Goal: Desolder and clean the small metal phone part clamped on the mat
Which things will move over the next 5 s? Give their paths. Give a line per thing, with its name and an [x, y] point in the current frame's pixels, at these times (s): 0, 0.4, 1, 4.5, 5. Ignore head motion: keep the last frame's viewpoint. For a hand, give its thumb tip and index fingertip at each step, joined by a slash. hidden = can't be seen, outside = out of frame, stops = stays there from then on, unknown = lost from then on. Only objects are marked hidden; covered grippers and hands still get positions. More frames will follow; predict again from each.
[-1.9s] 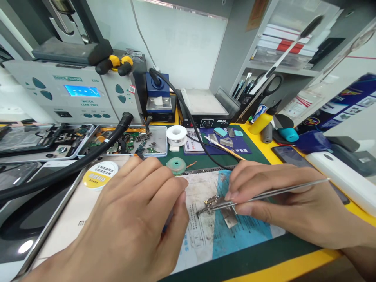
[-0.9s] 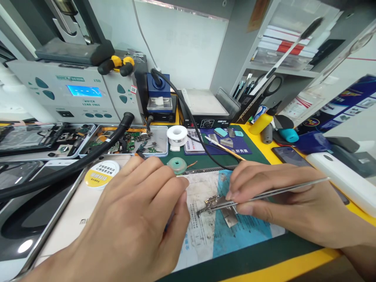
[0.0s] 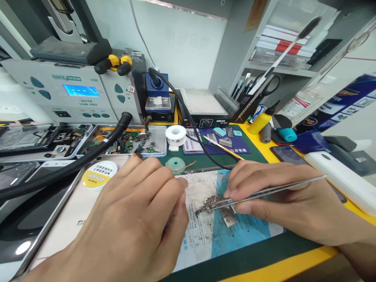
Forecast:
silver metal tweezers: [267, 192] [265, 191] [264, 190] [261, 182] [262, 187]
right hand: [236, 216]/[231, 207] [234, 214]/[229, 202] [234, 214]/[228, 202] [235, 203]/[232, 189] [236, 213]/[231, 197]

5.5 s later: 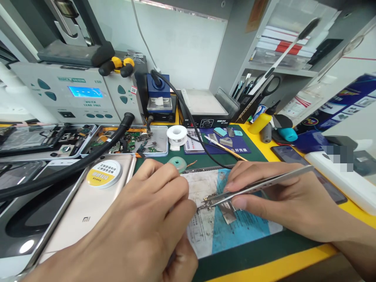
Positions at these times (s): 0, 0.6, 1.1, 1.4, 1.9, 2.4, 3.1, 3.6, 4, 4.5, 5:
left hand: [174, 224]/[176, 236] [177, 225]/[185, 227] [174, 224]/[194, 217] [179, 226]/[189, 222] [176, 228]/[189, 225] [177, 228]/[199, 222] [172, 226]/[182, 232] [170, 223]/[174, 236] [169, 225]/[181, 230] [171, 225]/[193, 218] [174, 227]/[179, 237]

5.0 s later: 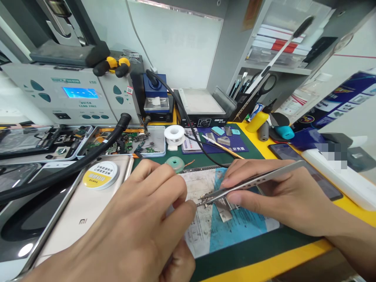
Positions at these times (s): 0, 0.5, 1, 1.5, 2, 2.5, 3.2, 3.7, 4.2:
silver metal tweezers: [255, 181] [255, 181] [255, 180] [342, 111] [344, 106] [331, 108] [279, 146] [267, 161] [266, 160]
gold-handled craft knife: [223, 146] [223, 146] [223, 146] [223, 146] [264, 156] [265, 126] [154, 176] [126, 179] [99, 230]
left hand: [171, 227]/[176, 236] [169, 221]/[180, 225] [171, 196]/[180, 195] [166, 180]/[176, 178] [278, 165]/[271, 161] [298, 152]/[288, 136] [172, 191]/[149, 180] [157, 195]/[162, 197] [157, 210]/[176, 201]
right hand: [227, 200]/[223, 190] [226, 200]/[224, 190] [228, 196]/[225, 187] [314, 102]/[297, 116] [304, 98]/[296, 108] [318, 88]/[302, 92] [266, 123]/[255, 151] [238, 183]/[240, 183] [227, 176]/[228, 170]

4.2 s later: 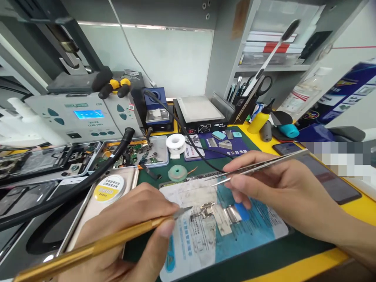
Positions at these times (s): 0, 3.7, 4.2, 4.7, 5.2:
silver metal tweezers: [261, 166] [260, 206] stops
gold-handled craft knife: [109, 243] hidden [143, 267] stops
right hand: [225, 184]/[226, 177] [219, 221]/[214, 216] [220, 223]/[214, 218] [224, 226]/[214, 218] [219, 223]/[211, 216]

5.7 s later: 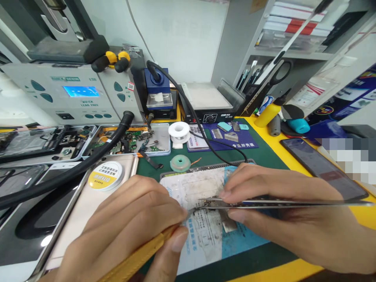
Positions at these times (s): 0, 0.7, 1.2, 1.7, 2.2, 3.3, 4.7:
left hand: [175, 227]/[185, 227] [176, 221]/[187, 224] [173, 224]/[186, 221] [212, 269]/[195, 233] [176, 224]/[189, 225] [170, 226]/[185, 222] [177, 222]/[191, 223]

